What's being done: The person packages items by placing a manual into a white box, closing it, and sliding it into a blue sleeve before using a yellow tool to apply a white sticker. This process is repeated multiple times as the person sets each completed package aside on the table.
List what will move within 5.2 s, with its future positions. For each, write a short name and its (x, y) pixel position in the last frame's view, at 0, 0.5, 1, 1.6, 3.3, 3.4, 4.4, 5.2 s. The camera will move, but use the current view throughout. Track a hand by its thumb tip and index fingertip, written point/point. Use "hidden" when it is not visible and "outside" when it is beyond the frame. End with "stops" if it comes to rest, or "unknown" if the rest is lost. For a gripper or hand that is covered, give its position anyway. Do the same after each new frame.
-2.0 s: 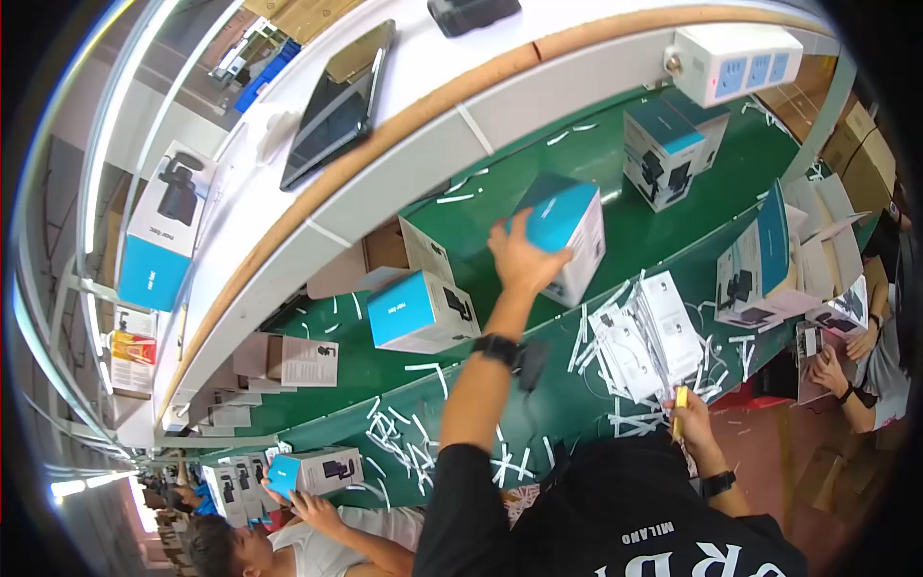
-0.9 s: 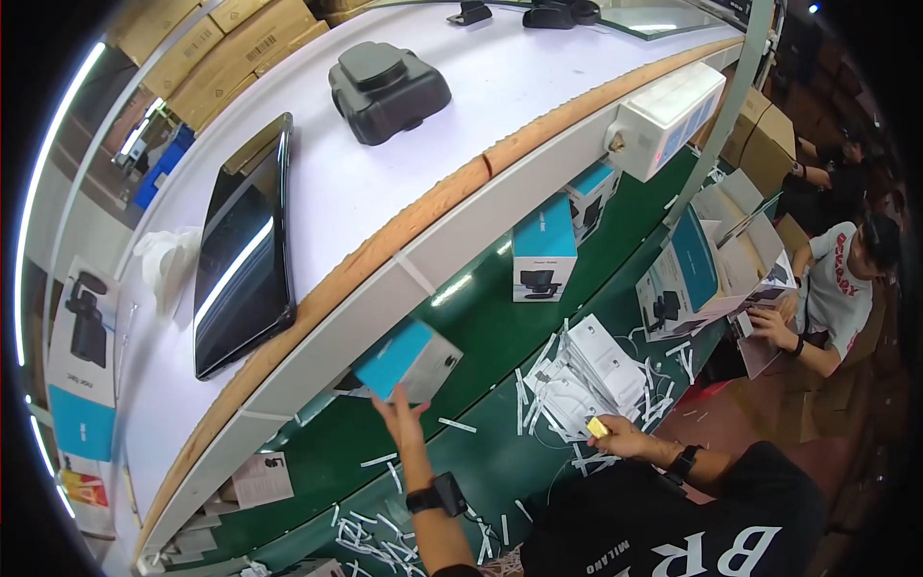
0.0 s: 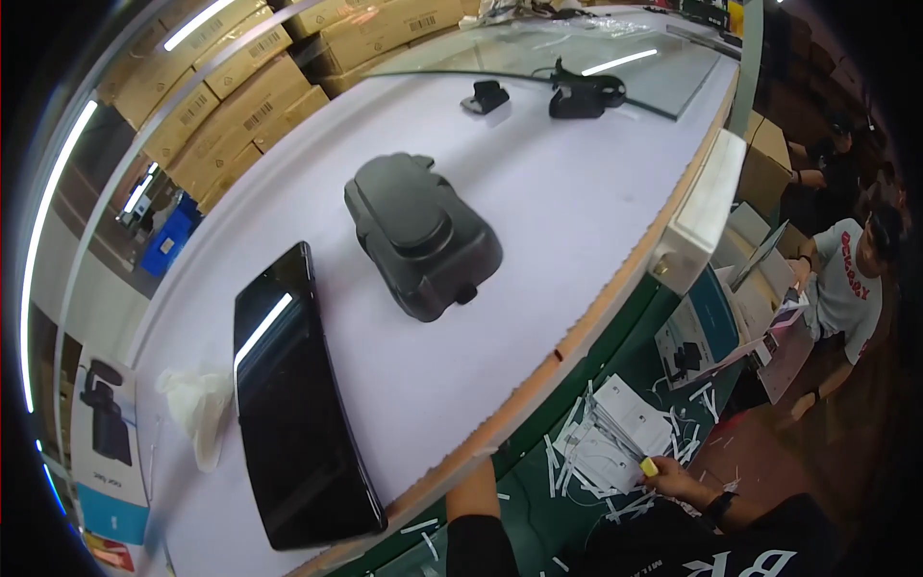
yellow utility knife: (649, 467) (652, 470) (643, 475) (657, 414) (671, 489) (650, 531) outside (614, 533)
blue and white product box: hidden hidden (520, 363) (587, 361) stops
blue and white product box: (385, 477) (385, 477) (385, 477) (442, 449) (543, 564) (540, 576) outside outside
white paper manual: hidden hidden hidden (624, 423) (606, 511) (590, 549) outside hidden
left hand: (506, 400)/(477, 371) (521, 377)/(494, 345) (530, 388)/(497, 365) (423, 392)/(408, 379) outside outside outside outside
right hand: (644, 483)/(641, 473) (645, 486)/(643, 475) (637, 491)/(636, 478) (645, 433)/(655, 413) (613, 512)/(633, 508) (602, 548)/(626, 539) outside (590, 548)/(595, 537)

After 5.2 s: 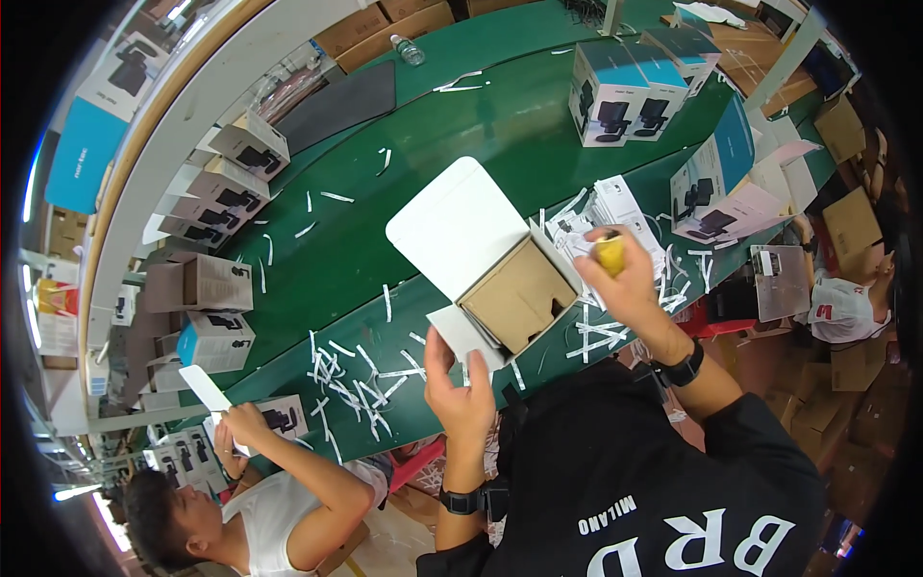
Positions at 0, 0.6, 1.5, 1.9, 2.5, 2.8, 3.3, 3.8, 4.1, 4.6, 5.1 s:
yellow utility knife: (610, 255) (566, 302) (579, 270) (578, 268) (587, 277) (579, 282) (565, 273) (561, 313) (494, 313) (478, 314) (521, 306)
blue and white product box: (515, 296) (516, 296) (521, 299) (523, 300) (523, 298) (523, 297) (521, 299) (511, 311) (515, 322) (504, 321) (505, 317)
left hand: (469, 352)/(438, 329) (549, 328)/(507, 278) (558, 336)/(517, 287) (568, 341)/(518, 288) unknown
right hand: (579, 266)/(588, 253) (555, 322)/(553, 298) (583, 275)/(570, 270) (583, 272)/(570, 268) (588, 279)/(577, 275) (580, 287)/(573, 287) (566, 293)/(582, 285) (565, 336)/(575, 319) (500, 317)/(499, 299) (479, 319)/(481, 303) (476, 307)/(483, 300)

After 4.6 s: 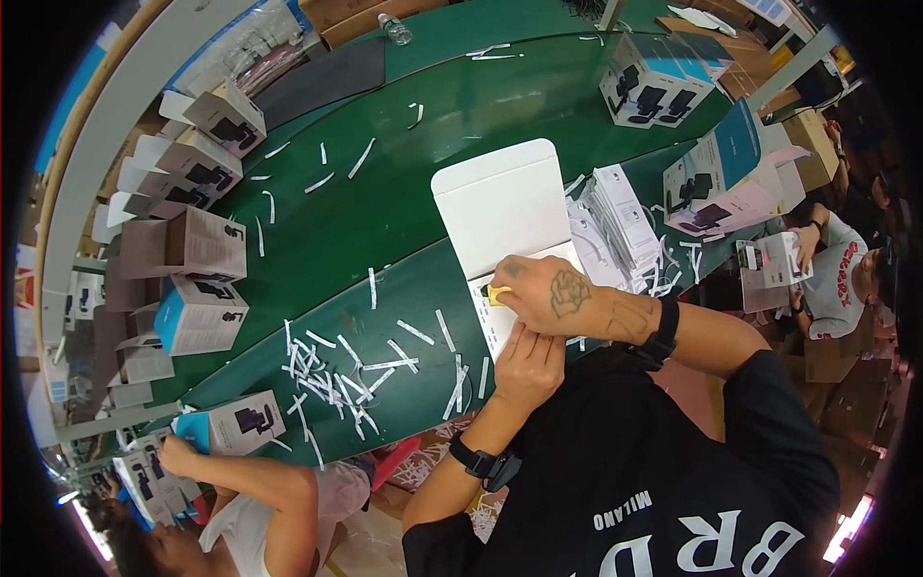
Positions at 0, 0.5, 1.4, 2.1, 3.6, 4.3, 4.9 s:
yellow utility knife: (499, 294) (549, 285) (644, 268) (668, 326) (639, 272) (707, 233) (631, 287)
blue and white product box: (522, 303) (523, 299) (564, 299) (572, 292) (570, 290) (577, 288) (570, 299)
left hand: (558, 341)/(558, 321) (559, 341)/(559, 319) (587, 329)/(576, 300) (583, 329)/(578, 296) (587, 319)/(584, 294) (591, 318)/(593, 300) (613, 404)/(608, 359)
right hand: (501, 300)/(501, 282) (509, 284)/(513, 278) (634, 245)/(605, 265) (670, 336)/(656, 321) (625, 279)/(655, 278) (675, 260)/(677, 225) (613, 313)/(613, 269)

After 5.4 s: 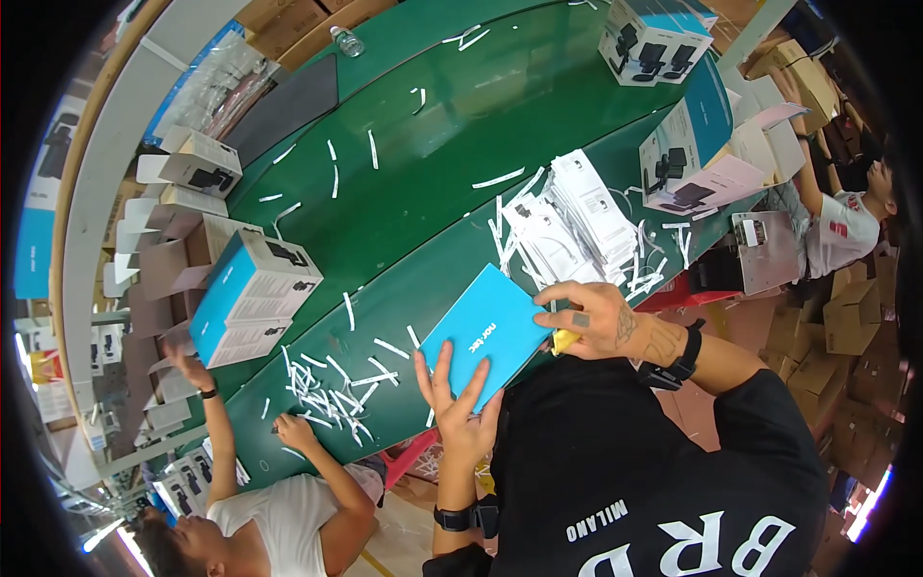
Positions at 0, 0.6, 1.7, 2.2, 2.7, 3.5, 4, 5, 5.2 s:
yellow utility knife: (564, 339) (558, 362) (567, 318) (559, 320) (575, 323) (575, 321) (522, 331) (571, 334) (582, 336)
blue and white product box: (483, 339) (489, 315) (490, 319) (480, 319) (493, 317) (487, 319) (485, 334) (454, 129) (454, 129)
blue and white product box: (268, 276) (268, 276) (268, 276) (268, 276) (268, 276) (268, 276) (268, 276) (259, 278) (382, 68)
blue and white product box: (239, 330) (239, 330) (239, 330) (239, 330) (239, 330) (239, 330) (239, 330) (231, 324) (242, 311)
left hand: (498, 395)/(482, 362) (528, 357)/(505, 307) (464, 348)/(428, 313) (418, 347)/(422, 307) (427, 345)/(431, 308) (524, 352)/(496, 284) (461, 378)/(482, 316) (300, 223)/(256, 207) (201, 348)/(194, 359)
right hand: (548, 346)/(539, 321) (552, 344)/(535, 340) (541, 336)/(538, 285) (533, 336)/(524, 304) (543, 332)/(535, 297) (544, 348)/(535, 292) (548, 348)/(491, 302) (550, 346)/(549, 330) (556, 347)/(555, 333)

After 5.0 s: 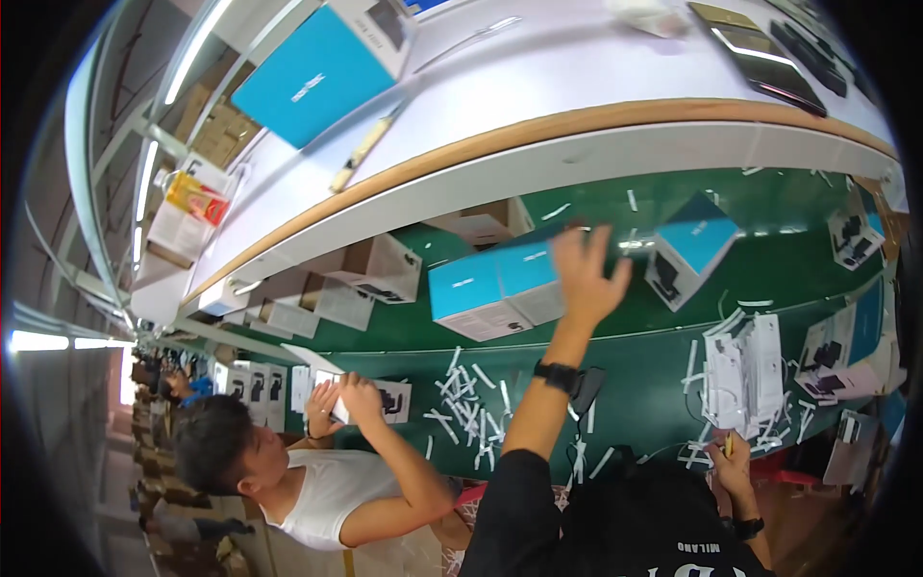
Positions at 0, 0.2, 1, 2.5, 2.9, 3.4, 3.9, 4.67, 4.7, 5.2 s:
yellow utility knife: (728, 446) (732, 451) (738, 460) (795, 349) (679, 440) (651, 488) (717, 403) (708, 406) (707, 406) (699, 413)
blue and white product box: (487, 221) (487, 221) (487, 221) (666, 411) (659, 414) (663, 420) (661, 428) (651, 426) stops
blue and white product box: (538, 278) (725, 203) stops
blue and white product box: (473, 296) (487, 292) (671, 238) (692, 269) stops
white paper manual: hidden hidden hidden (782, 315) (654, 418) (622, 463) hidden hidden hidden hidden
left hand: (615, 263)/(591, 226) (424, 296)/(403, 299) (633, 245)/(613, 232) (638, 471)/(616, 431) (619, 466)/(621, 459) (611, 464)/(614, 460) (623, 444)/(610, 427) (675, 457)/(661, 417) stops
right hand: (711, 449)/(715, 437) (711, 452)/(715, 442) (722, 449)/(726, 447) (786, 343)/(792, 346) (676, 447)/(686, 434) (649, 482)/(659, 476) (699, 416)/(706, 395) (701, 416)/(700, 397) (699, 416)/(698, 398) (693, 438)/(698, 423)

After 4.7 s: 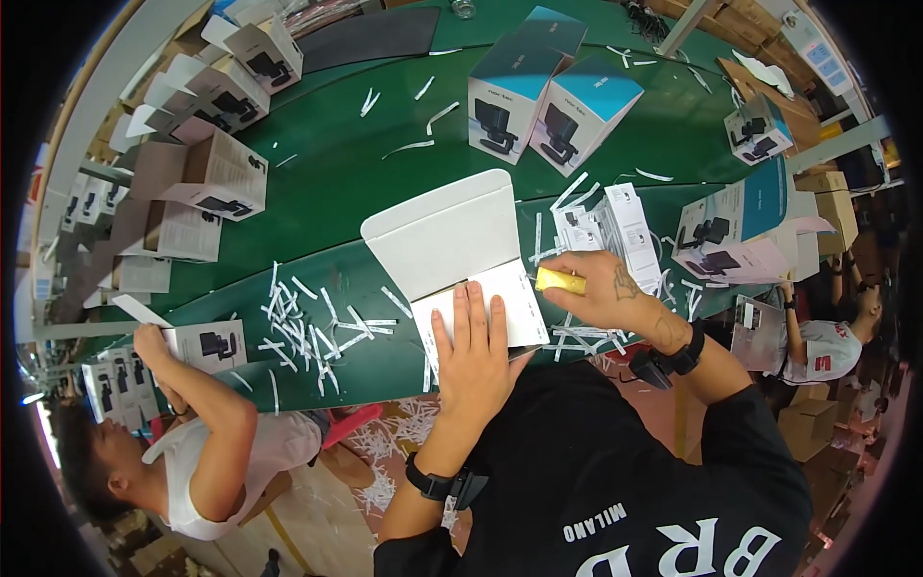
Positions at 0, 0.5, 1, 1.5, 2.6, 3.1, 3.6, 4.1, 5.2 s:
yellow utility knife: (560, 281) (550, 290) (505, 317) (449, 322) (437, 323) (593, 219) (593, 335) (588, 323) (566, 297)
blue and white product box: (479, 312) (484, 314) (475, 314) (478, 323) (484, 312) (492, 310) (494, 310) (494, 298) (490, 284)
left hand: (530, 351)/(496, 300) (531, 354)/(499, 303) (513, 379)/(498, 332) (512, 383)/(506, 345) (520, 386)/(512, 348) (525, 391)/(512, 333) (501, 349)/(502, 317) (510, 326)/(510, 296) (515, 306)/(511, 275)
right hand: (550, 294)/(545, 271) (547, 324)/(551, 303) (510, 340)/(517, 315) (448, 323)/(457, 311) (428, 336)/(434, 315) (574, 217)/(577, 194) (587, 342)/(564, 305) (584, 332)/(587, 309) (561, 302)/(566, 291)

